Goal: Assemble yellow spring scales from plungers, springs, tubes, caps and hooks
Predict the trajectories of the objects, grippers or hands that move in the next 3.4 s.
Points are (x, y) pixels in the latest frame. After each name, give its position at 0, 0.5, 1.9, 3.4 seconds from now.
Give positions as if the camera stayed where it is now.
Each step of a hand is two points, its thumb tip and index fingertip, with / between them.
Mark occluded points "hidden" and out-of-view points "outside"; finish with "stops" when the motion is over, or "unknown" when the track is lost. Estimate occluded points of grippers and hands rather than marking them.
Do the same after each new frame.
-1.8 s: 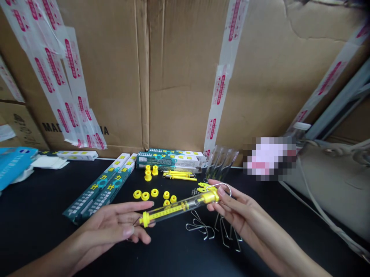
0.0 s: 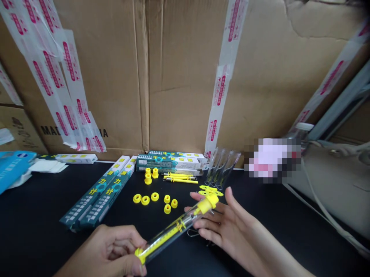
assembled yellow spring scale: (176, 229) (181, 227) (186, 220) (177, 252)
left hand: (148, 263)/(143, 261) (150, 263)/(153, 244) (147, 236)/(155, 223) (153, 247)/(151, 259)
right hand: (220, 186)/(192, 194) (206, 203)/(188, 203) (212, 201)/(201, 195) (198, 219)/(199, 217)

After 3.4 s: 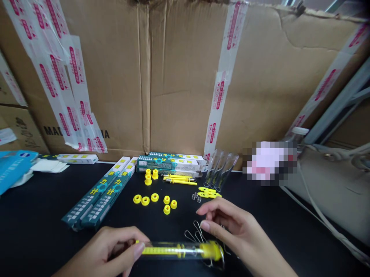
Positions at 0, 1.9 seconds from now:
assembled yellow spring scale: (176, 251) (235, 212)
left hand: (153, 246)/(150, 258) (194, 218)/(192, 210)
right hand: (197, 219)/(197, 217) (244, 194)/(224, 187)

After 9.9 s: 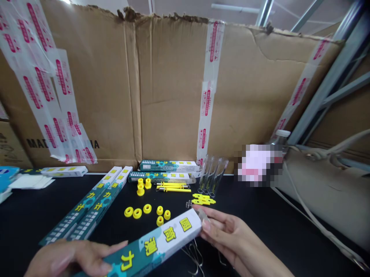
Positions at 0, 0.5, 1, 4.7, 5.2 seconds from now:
long teal and white box: (147, 248) (152, 251) (143, 248) (104, 205) (104, 205)
right hand: (199, 221)/(191, 207) (198, 219)/(188, 208) (200, 210)/(203, 222) unknown

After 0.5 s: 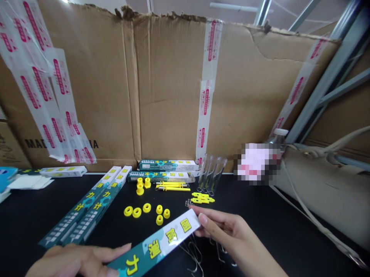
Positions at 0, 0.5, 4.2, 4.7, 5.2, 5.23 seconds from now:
long teal and white box: (151, 249) (143, 247) (104, 204) stops
right hand: (197, 217)/(187, 207) (199, 209)/(202, 220) unknown

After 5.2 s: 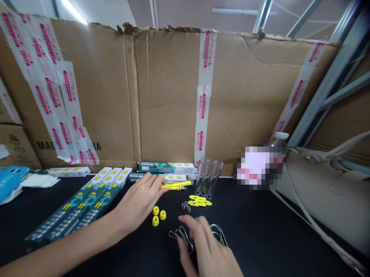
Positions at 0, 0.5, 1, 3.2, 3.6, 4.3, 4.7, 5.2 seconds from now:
yellow plunger with metal spring: (172, 185) (164, 250) (184, 220) hidden (200, 263) (186, 247) (180, 259) (178, 266)
yellow ring cap: (144, 208) (144, 208) (144, 208) (156, 263) (158, 262) (154, 243) (157, 252) (156, 261)
left hand: (165, 189)/(164, 189) (144, 246)/(150, 241) (141, 221)/(147, 199) outside/(165, 264) outside/(165, 264) (159, 255)/(159, 238) (160, 262)/(164, 248) outside/(164, 251)
right hand: (187, 233)/(181, 216) (175, 246)/(171, 245) (188, 231)/(179, 234) unknown

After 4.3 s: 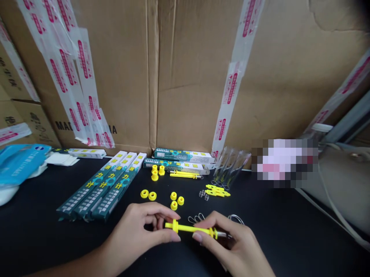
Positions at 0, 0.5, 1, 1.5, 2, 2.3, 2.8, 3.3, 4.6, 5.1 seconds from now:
yellow plunger with metal spring: (195, 229) (189, 239) (186, 245) (180, 235) (180, 227) (178, 232) (178, 233) (170, 216) (156, 196) (157, 199)
yellow ring cap: (175, 226) (179, 234) (178, 243) (165, 238) (169, 226) (171, 231) (170, 233) (165, 220) (157, 192) (157, 194)
left hand: (182, 238)/(180, 222) (183, 244)/(185, 232) (179, 257)/(186, 234) (184, 246)/(182, 250) (179, 233)/(187, 213) (183, 241)/(189, 232) (184, 246)/(185, 238) (179, 230)/(178, 222) (166, 193)/(164, 187) (169, 195)/(162, 192)
right hand: (191, 230)/(195, 237) (190, 240)/(186, 250) unknown

